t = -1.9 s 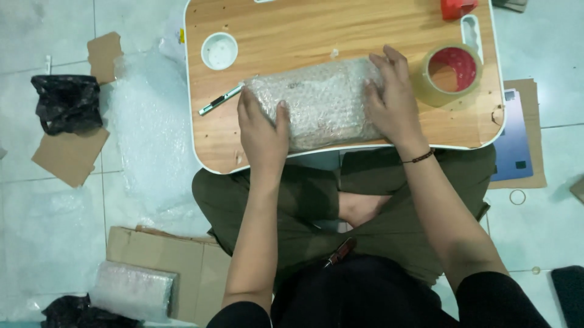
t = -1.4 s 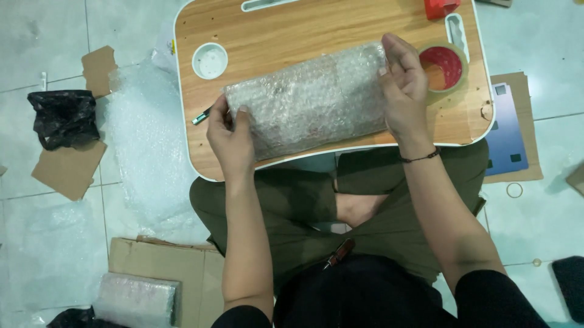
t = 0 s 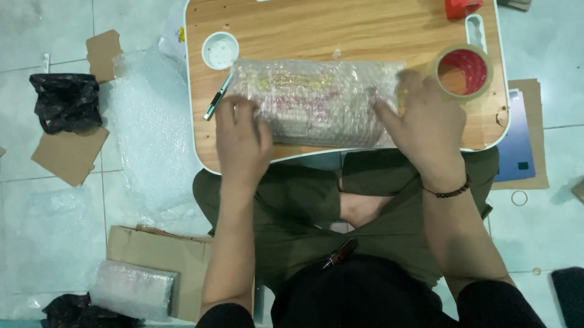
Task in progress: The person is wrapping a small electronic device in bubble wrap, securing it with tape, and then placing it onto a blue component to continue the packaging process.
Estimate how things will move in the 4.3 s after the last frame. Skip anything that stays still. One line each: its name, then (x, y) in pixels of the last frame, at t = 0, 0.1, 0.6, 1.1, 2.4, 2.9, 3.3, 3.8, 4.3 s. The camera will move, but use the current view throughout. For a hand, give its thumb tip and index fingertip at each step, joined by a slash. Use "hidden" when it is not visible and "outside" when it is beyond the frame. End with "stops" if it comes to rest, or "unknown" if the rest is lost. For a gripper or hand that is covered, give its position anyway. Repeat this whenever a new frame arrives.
bubble-wrapped package: (318, 103) (319, 106) (321, 107) (363, 85) (322, 104) (320, 104) (321, 104) (324, 100) (319, 87)
left hand: (261, 119)/(260, 112) (286, 106)/(276, 82) (284, 111)/(239, 86) (278, 110)/(244, 80) (371, 166)/(356, 119) (363, 217)/(370, 206) (353, 186)/(343, 171) (344, 181)/(320, 160) (337, 147)/(338, 144)
right hand: (370, 102)/(402, 79) (365, 89)/(386, 50) (373, 101)/(403, 71) (423, 109)/(467, 39) (363, 122)/(360, 97) (354, 121)/(379, 97) (372, 118)/(380, 97) (369, 150)/(369, 131) (372, 133)/(373, 130)

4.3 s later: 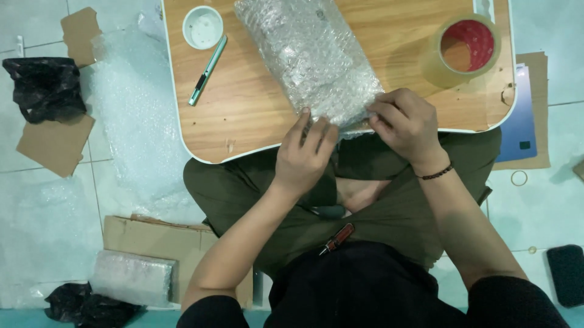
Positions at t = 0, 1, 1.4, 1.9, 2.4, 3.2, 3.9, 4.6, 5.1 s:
bubble-wrapped package: (312, 59) (314, 56) (315, 51) (314, 48) (315, 48) (310, 45) (310, 39) (308, 45) (307, 45)
left hand: (332, 126)/(334, 122) (317, 133)/(306, 128) (312, 132)/(314, 124) (309, 130)/(315, 127) (305, 129)/(314, 126) (331, 124)/(321, 119) (344, 122)/(355, 111) (336, 121)/(369, 105) (339, 120)/(363, 102)
right hand: (370, 109)/(370, 107) (373, 112)/(378, 105) (374, 102)/(370, 101) (377, 107)/(367, 110) (362, 111)/(366, 101) (358, 114)/(362, 107) (361, 115)/(364, 106) (474, 24)/(465, 16) outside

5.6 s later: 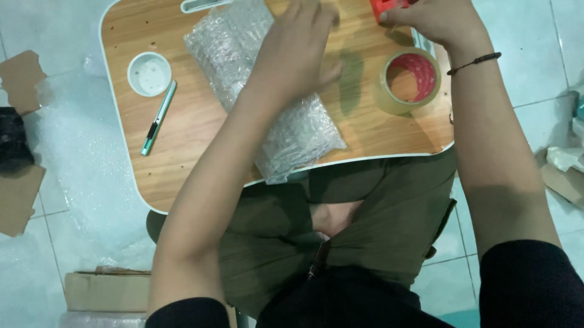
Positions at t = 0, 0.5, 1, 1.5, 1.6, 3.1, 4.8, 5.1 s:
red tape dispenser: (388, 9) (387, 3) (387, 4) (390, 2) (390, 2) outside outside hidden
left hand: (338, 64)/(332, 24) (378, 32)/outside (392, 22)/outside (386, 22)/outside (385, 23)/outside (387, 24)/outside (388, 19)/outside unknown
right hand: (386, 19)/(390, 9) outside/(401, 5) outside (409, 10)/(403, 21) (408, 13)/(404, 22) (408, 1)/outside outside (407, 90)/(441, 59)

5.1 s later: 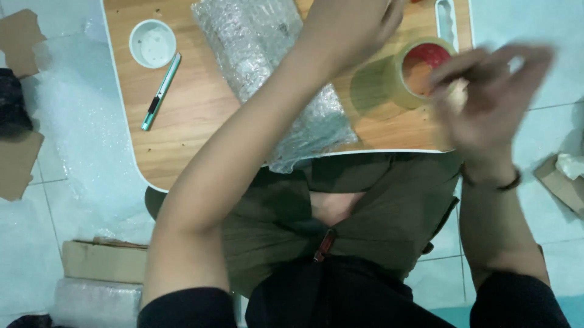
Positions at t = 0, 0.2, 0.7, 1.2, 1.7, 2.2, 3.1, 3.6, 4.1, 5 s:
bubble-wrapped package: (266, 68) (266, 68) (281, 70) (282, 73) (284, 76) (281, 83) (281, 84) (283, 83) (281, 84) (278, 82)
small clear tape strip: hidden hidden hidden hidden (360, 117) (350, 138) (348, 142) (342, 134) (354, 137) (339, 134)
right hand: (434, 87)/(480, 58) (364, 158)/(378, 135) (342, 129)/(355, 119) (347, 129)/(352, 82) (365, 122)/(385, 84) (358, 140)/(382, 104) (350, 143)/(375, 101) (343, 137)/(363, 107) (359, 135)/(379, 125) (344, 131)/(357, 90)

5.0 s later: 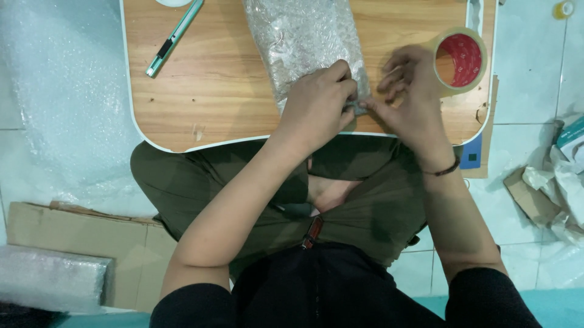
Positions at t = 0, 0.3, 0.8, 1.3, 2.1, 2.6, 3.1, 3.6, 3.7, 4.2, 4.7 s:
bubble-wrapped package: (306, 38) (305, 36) (304, 33) (309, 50) (303, 48) (309, 50) (313, 51) (314, 44) (316, 38) (309, 35) (303, 36)
small clear tape strip: (361, 104) (360, 97) (360, 92) hidden hidden hidden hidden hidden hidden hidden hidden
left hand: (346, 108)/(345, 99) (344, 107)/(346, 97) (347, 105)/(348, 90) (314, 130)/(313, 120) (308, 120)/(307, 116) (314, 126)/(313, 113) (339, 161)/(339, 152) (336, 128)/(332, 125) (337, 126)/(334, 121) (337, 124)/(339, 109) (334, 119)/(332, 95)
right hand: (364, 102)/(392, 57) (367, 93)/(385, 32) (362, 90)/(384, 30) (366, 102)/(386, 62) (344, 110)/(341, 76) (351, 128)/(348, 120) (348, 164)/(340, 145) (338, 115)/(343, 109) (340, 114)/(342, 107) (345, 114)/(345, 104) (337, 116)/(340, 108)

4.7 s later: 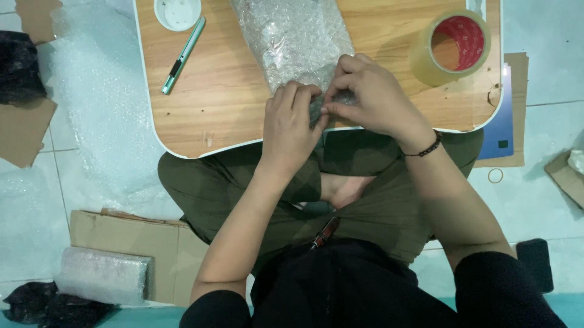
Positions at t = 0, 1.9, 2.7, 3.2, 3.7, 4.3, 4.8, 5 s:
bubble-wrapped package: (295, 42) (295, 37) (295, 37) (295, 37) (295, 37) (295, 37) (304, 65) (302, 64)
small clear tape strip: hidden hidden hidden outside (457, 17) (313, 106) (282, 140) (284, 132)

